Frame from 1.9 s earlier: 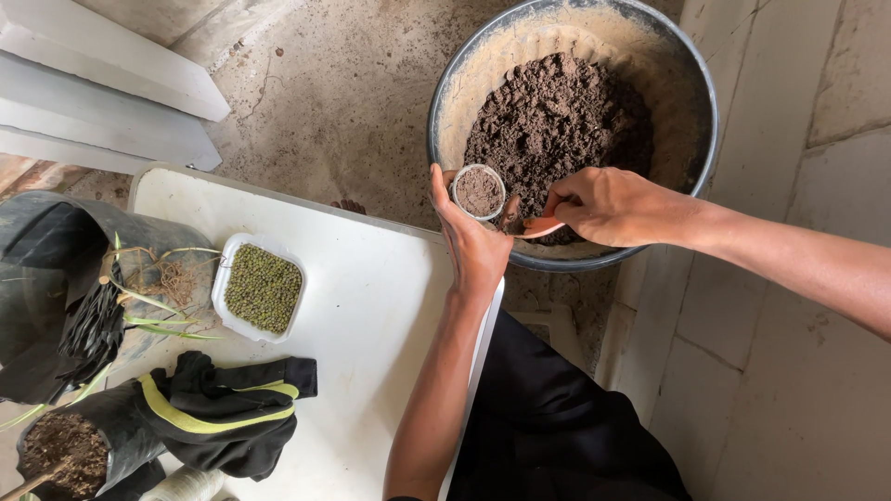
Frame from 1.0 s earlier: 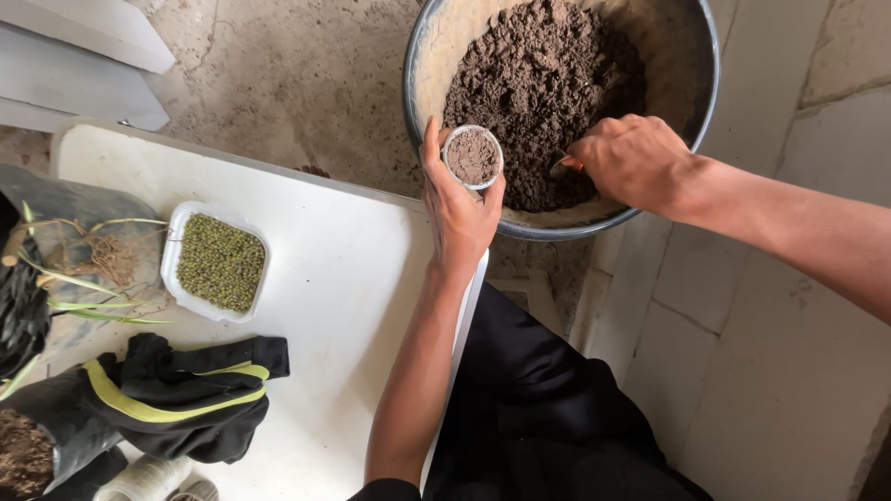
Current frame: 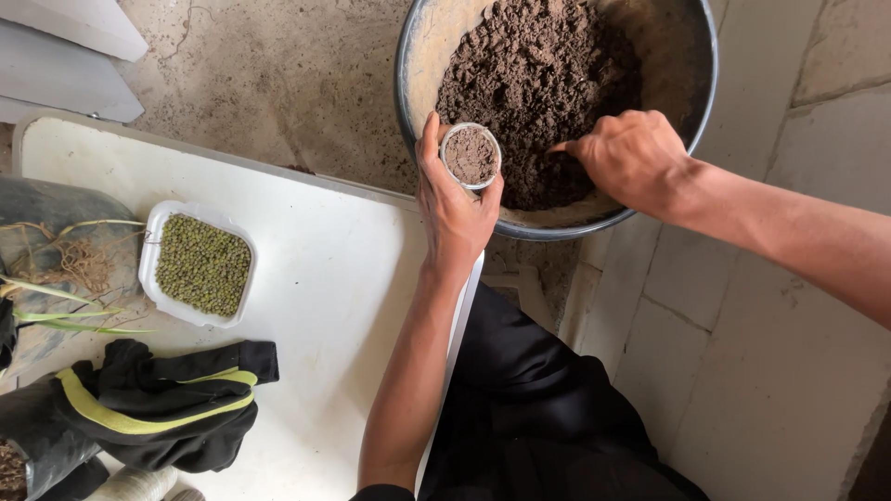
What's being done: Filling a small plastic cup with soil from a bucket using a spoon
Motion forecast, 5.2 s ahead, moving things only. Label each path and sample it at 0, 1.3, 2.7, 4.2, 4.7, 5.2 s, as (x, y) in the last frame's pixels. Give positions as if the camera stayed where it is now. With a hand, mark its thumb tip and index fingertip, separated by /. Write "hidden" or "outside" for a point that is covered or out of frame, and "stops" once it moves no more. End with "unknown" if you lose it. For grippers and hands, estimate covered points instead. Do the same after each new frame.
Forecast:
orange plastic spoon: (558, 147) (584, 176) (584, 179) (562, 177) (589, 169) (546, 103)
right hand: (583, 153)/(589, 164) (604, 161)/(580, 164) (616, 179)/(643, 181) (597, 170)/(597, 179) (623, 139)/(584, 160) (583, 94)/(570, 91)

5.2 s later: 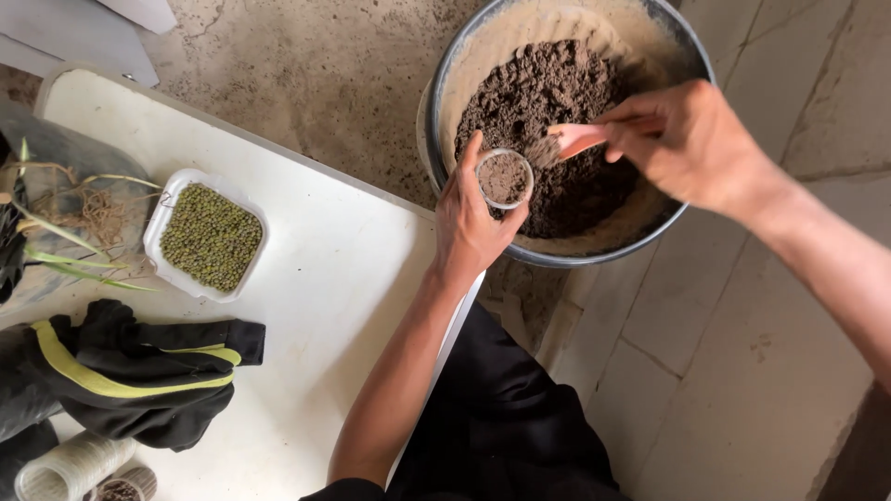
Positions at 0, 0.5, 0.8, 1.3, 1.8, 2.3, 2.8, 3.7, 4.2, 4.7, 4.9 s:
small clear plastic cup: (503, 180) (505, 179) (506, 179) (510, 178) (516, 180) (519, 182) (523, 189) (522, 194) (516, 190) (501, 182) (497, 185)
orange plastic spoon: (571, 139) (523, 155) (527, 156) (566, 131) (594, 140) (566, 119) (538, 145) (534, 150) (573, 100) (545, 144) (536, 170)
left hand: (527, 189)/(474, 135) (536, 194)/(471, 136) (535, 191)/(473, 135) (540, 189)/(484, 134) (534, 191)/(514, 151) (540, 194)/(517, 137) (541, 205)/(487, 128) (548, 211)/(485, 135) (542, 204)/(478, 141) (536, 194)/(485, 149) (531, 189)/(482, 141)
right hand: (606, 137)/(593, 132) (578, 163)/(545, 158) (579, 162)/(561, 154) (628, 124)/(599, 114) (615, 124)/(623, 129) (603, 140)/(581, 142) (550, 175)/(549, 169) (551, 175)/(550, 173) (592, 118)/(590, 122) (603, 147)/(556, 147) (575, 159)/(570, 157)

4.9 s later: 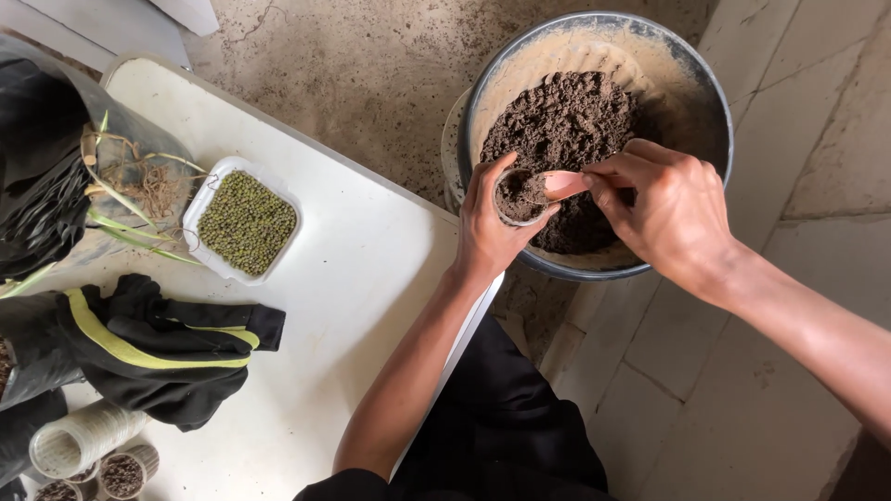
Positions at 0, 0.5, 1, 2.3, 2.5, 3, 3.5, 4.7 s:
orange plastic spoon: (561, 184) (544, 205) (545, 213) (560, 208) (558, 201) (552, 190) (594, 194) (603, 211)
left hand: (553, 202)/(512, 154) (555, 211)/(514, 161) (559, 215)/(526, 168) (555, 226)/(525, 185) (554, 222)/(521, 180) (544, 211)/(515, 173) (556, 204)/(521, 165) (560, 213)/(531, 170)
right hand: (598, 176)/(593, 174) (565, 224)/(543, 207) (570, 217)/(556, 220) (578, 216)/(572, 222) (577, 224)/(571, 227) (581, 197)/(562, 197) (626, 199)/(609, 177) (622, 200)/(601, 210)

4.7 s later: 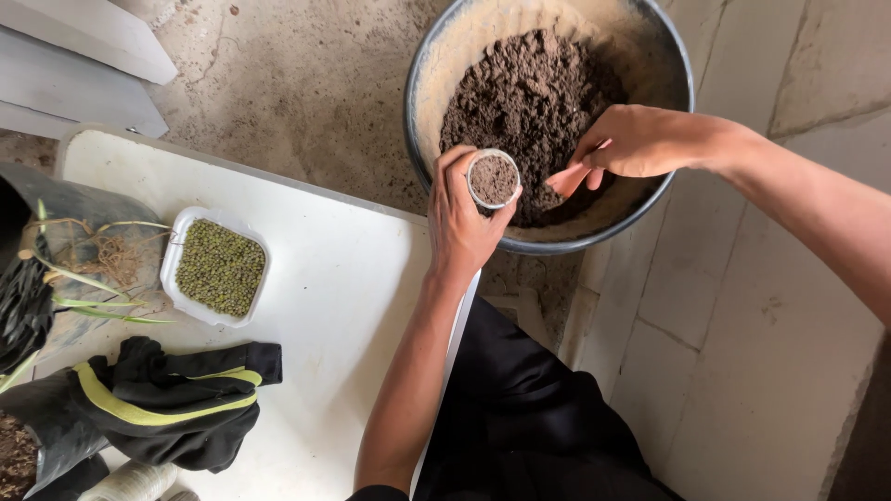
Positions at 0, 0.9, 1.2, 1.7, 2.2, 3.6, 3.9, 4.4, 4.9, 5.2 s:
small clear plastic cup: (493, 180) (479, 179) (479, 177) (478, 178) (474, 185) (488, 190) (490, 189) (486, 178) stops
orange plastic spoon: (568, 178) (488, 157) (486, 156) (505, 131) (481, 163) (494, 188) (498, 192) (502, 171) (496, 173) (496, 177)
left hand: (523, 190)/(481, 153) (509, 192)/(462, 142) (508, 188)/(459, 140) (511, 191)/(458, 146) (509, 187)/(453, 154) (524, 196)/(442, 145) (522, 194)/(443, 145) (512, 190)/(439, 144) (509, 191)/(435, 140) (513, 192)/(443, 137)
right hand: (583, 163)/(568, 176) (545, 175)/(526, 166) (539, 167)/(520, 160) (562, 137)/(547, 134) (521, 184)/(493, 180) (521, 202)/(497, 198) (525, 202)/(500, 193) (528, 191)/(516, 189) (522, 181)/(506, 182) (513, 189)/(498, 189)

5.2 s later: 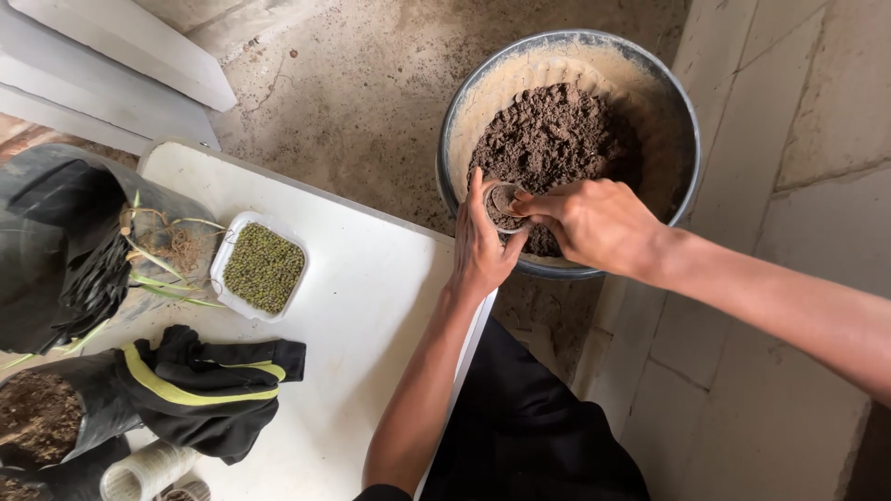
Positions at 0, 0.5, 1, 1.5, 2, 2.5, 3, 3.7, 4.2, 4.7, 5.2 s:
small clear plastic cup: (505, 207) (506, 202) (494, 195) (501, 199) (502, 198) (505, 195) (507, 195) (509, 195) (480, 190) (492, 195) (493, 197)
orange plastic spoon: (519, 203) (516, 204) (495, 209) (504, 214) (516, 198) (503, 216) (520, 195) (513, 199) (546, 174) (555, 196) (557, 175)
left hand: (534, 221)/(474, 168) (530, 207)/(482, 161) (508, 198)/(477, 160) (518, 212)/(488, 164) (521, 213)/(489, 164) (518, 216)/(485, 164) (517, 220)/(492, 163) (518, 214)/(493, 169) (510, 201)/(456, 160) (518, 201)/(469, 156) (520, 207)/(474, 162)
right hand: (534, 214)/(520, 214) (533, 214)/(515, 212) (507, 223)/(505, 220) (511, 225)/(507, 222) (526, 224)/(510, 213) (512, 235)/(501, 226) (533, 209)/(519, 209) (522, 226)/(510, 216) (562, 176)/(564, 159) (561, 197)/(558, 195) (573, 185)/(563, 173)

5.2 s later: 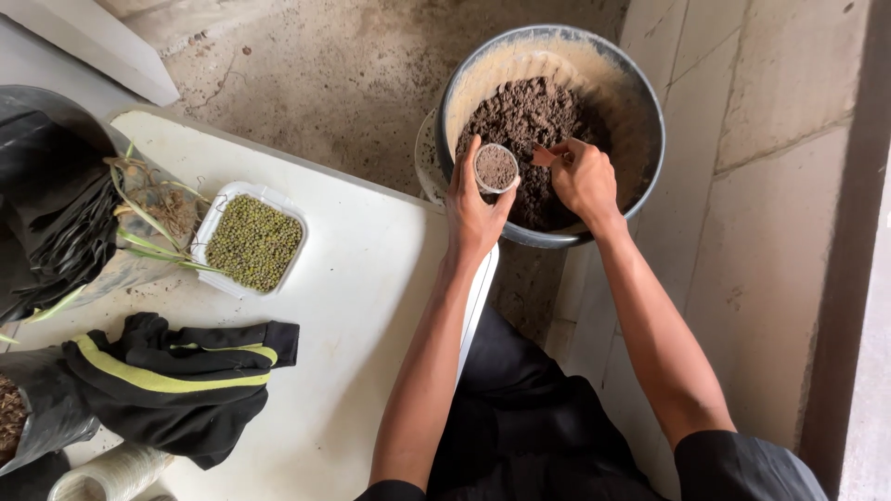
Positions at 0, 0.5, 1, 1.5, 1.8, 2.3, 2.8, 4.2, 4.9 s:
orange plastic spoon: (543, 156) (535, 154) (533, 165) (518, 170) (508, 162) (513, 172) (519, 179) (527, 185) (527, 157)
left hand: (518, 179)/(477, 133) (534, 186)/(487, 134) (533, 181)/(491, 140) (525, 189)/(493, 145) (520, 192)/(487, 152) (521, 190)/(498, 146) (521, 193)/(500, 150) (513, 191)/(490, 148) (509, 186)/(487, 145)
right hand: (559, 163)/(548, 154) (562, 164)/(545, 147) (560, 172)/(545, 155) (530, 191)/(514, 187) (512, 177)/(501, 175) (518, 190)/(510, 184) (519, 200)/(513, 195) (546, 194)/(532, 183) (540, 174)/(520, 169)

